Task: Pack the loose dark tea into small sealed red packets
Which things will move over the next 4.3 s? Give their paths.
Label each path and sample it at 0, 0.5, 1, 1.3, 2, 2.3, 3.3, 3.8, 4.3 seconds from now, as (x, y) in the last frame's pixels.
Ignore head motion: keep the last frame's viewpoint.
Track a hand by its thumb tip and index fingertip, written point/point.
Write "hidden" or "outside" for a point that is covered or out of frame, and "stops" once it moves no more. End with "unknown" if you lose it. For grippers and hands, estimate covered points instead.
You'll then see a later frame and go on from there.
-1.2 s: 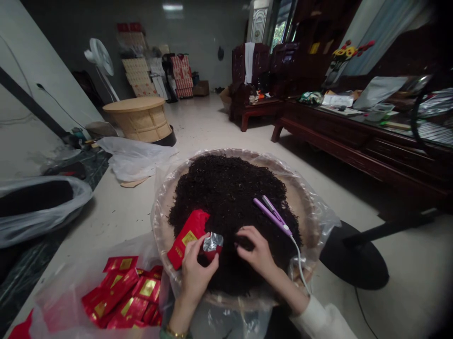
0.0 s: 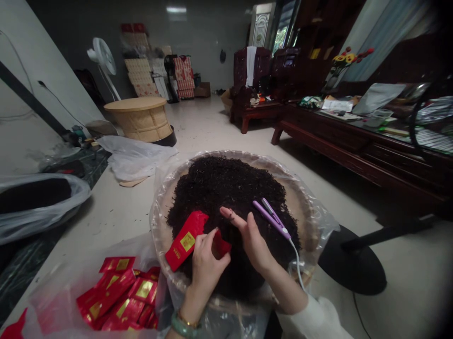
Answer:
red foil tea packet: (220, 247) (218, 245) (222, 246) (221, 246) (223, 255) (222, 254) (226, 266) (227, 264) (230, 263)
left hand: (222, 249)/(217, 228) (222, 244)/(212, 223) (223, 247)/(216, 225) (221, 244)/(217, 226) (229, 257)/(221, 244) (232, 256)/(227, 254) (231, 252)/(225, 253) (226, 242)/(227, 255) (233, 251)/(234, 252)
right hand: (250, 212)/(222, 210) (231, 236)/(227, 217) (236, 230)/(229, 228) (225, 244)/(221, 236) (247, 226)/(243, 220) (231, 251)/(229, 255) (236, 252)/(231, 248) (235, 254)/(235, 254) (234, 265)/(238, 267)

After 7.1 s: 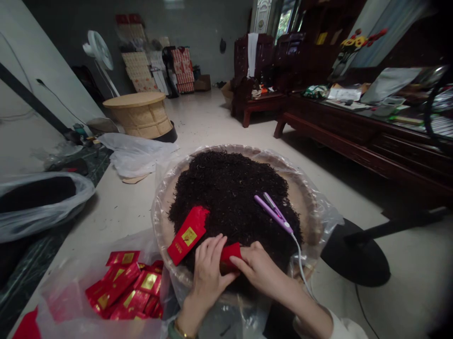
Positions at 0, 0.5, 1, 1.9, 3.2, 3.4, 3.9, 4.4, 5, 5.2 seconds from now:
red foil tea packet: (231, 256) (212, 256) (208, 257) (215, 253) (235, 275) (236, 269) (236, 260) (234, 267) (233, 266) (231, 265)
purple heat-sealing iron: (275, 213) (275, 213) (275, 213) (275, 213) (275, 213) (275, 213) (275, 213) (275, 213) (272, 209) (264, 215)
left hand: (232, 264)/(228, 240) (214, 259)/(213, 239) (211, 256)/(208, 237) (216, 255)/(212, 234) (247, 270)/(241, 262) (248, 265)/(242, 257) (248, 276)/(244, 256) (245, 277)/(238, 261) (246, 271)/(240, 261) (243, 268)/(239, 260)
right hand: (230, 255)/(235, 269) (232, 235)/(223, 235) (240, 242)/(229, 238) (232, 238)/(220, 234) (218, 245)/(234, 254) (221, 247)/(228, 242) (228, 261)/(231, 263) (233, 242)/(227, 226) (266, 209)/(270, 198) (261, 217)/(261, 205)

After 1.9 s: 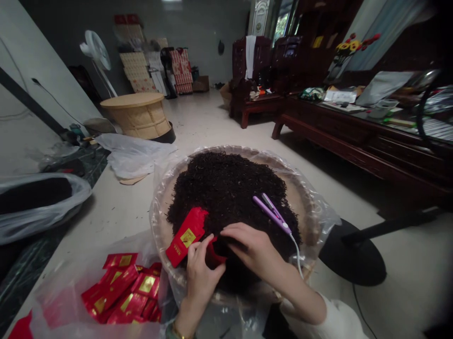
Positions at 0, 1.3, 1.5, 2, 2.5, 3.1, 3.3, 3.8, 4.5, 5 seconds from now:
red foil tea packet: (214, 254) (234, 276) (235, 270) (235, 261) (233, 268) (232, 267) (230, 267) (231, 272) (231, 276) (229, 276)
purple heat-sealing iron: (273, 214) (273, 214) (273, 214) (273, 214) (273, 214) (271, 210) (263, 216) (243, 249) stops
left hand: (216, 257)/(211, 235) (247, 272)/(241, 264) (247, 267)/(241, 259) (248, 277)/(243, 258) (245, 278)/(238, 263) (246, 273)/(240, 262) (243, 269)/(238, 261) (245, 273)/(238, 263) (243, 274)/(238, 263) (230, 247)/(231, 241)
right hand: (232, 239)/(220, 236) (217, 247)/(233, 255) (220, 248)/(227, 243) (227, 263)/(230, 264) (232, 243)/(226, 227) (265, 210)/(269, 199) (260, 218)/(260, 206) (239, 257)/(233, 248) (241, 263)/(234, 247) (240, 258)/(234, 252)

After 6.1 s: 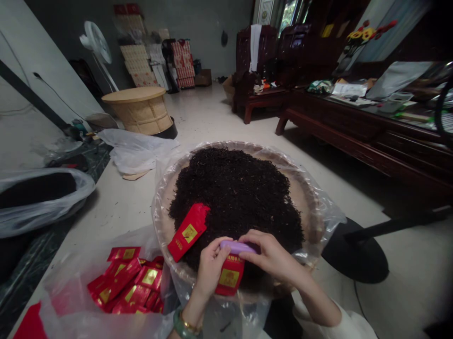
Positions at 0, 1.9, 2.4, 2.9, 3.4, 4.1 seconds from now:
red foil tea packet: (229, 275) (197, 253) (123, 291) stops
purple heat-sealing iron: (242, 249) (262, 234) (261, 224) (280, 214) stops
right hand: (239, 253)/(236, 248) (226, 238)/(219, 229) (260, 230)/(256, 213) (260, 220)/(259, 209) (249, 234)/(244, 226) (247, 238)/(242, 232)

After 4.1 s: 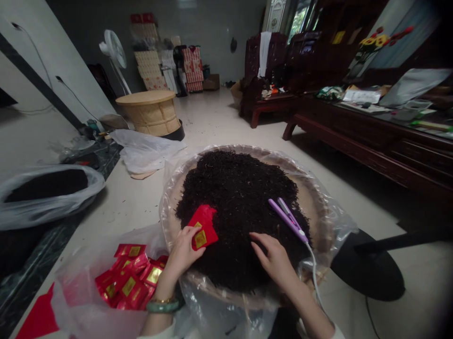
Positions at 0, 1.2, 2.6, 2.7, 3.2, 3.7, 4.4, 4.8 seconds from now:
red foil tea packet: (201, 234) (239, 271) (258, 250) (257, 248) (251, 250) (228, 239) stops
left hand: (199, 246)/(203, 229) (234, 255)/(230, 239) (237, 257)/(247, 245) (235, 259)/(245, 240) (228, 254)/(236, 236) (222, 243)/(216, 225) stops
right hand: (253, 242)/(248, 236) (243, 249)/(236, 238) (244, 250)/(232, 259) (248, 245)/(231, 257) (256, 243)/(233, 254) (236, 276)/(234, 234) (247, 277)/(236, 246) (251, 239)/(250, 218)

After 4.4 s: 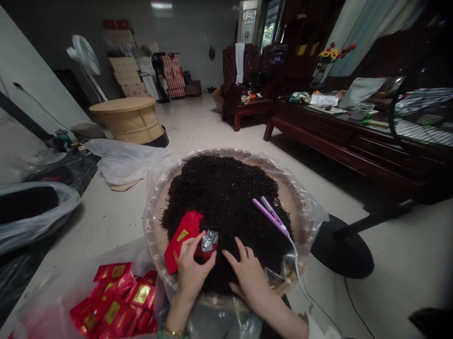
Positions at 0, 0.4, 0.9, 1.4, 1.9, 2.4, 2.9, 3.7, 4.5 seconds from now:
red foil tea packet: (208, 245) (209, 245) (215, 244) (218, 244) (220, 238) (216, 239) (221, 239) (214, 249) (214, 248)
left hand: (210, 249)/(204, 232) (210, 249)/(205, 232) (215, 249)/(209, 230) (217, 248)/(212, 229) (219, 243)/(213, 224) (218, 242)/(209, 226) (217, 244)/(212, 226) (214, 250)/(210, 232) (216, 248)/(200, 225)
right hand: (238, 279)/(225, 249) (239, 241)/(237, 220) (240, 242)/(235, 226) (255, 214)/(248, 215) (248, 208)/(228, 208) (223, 235)/(218, 220) (224, 242)/(218, 225) (235, 255)/(231, 225) (229, 240)/(217, 226)

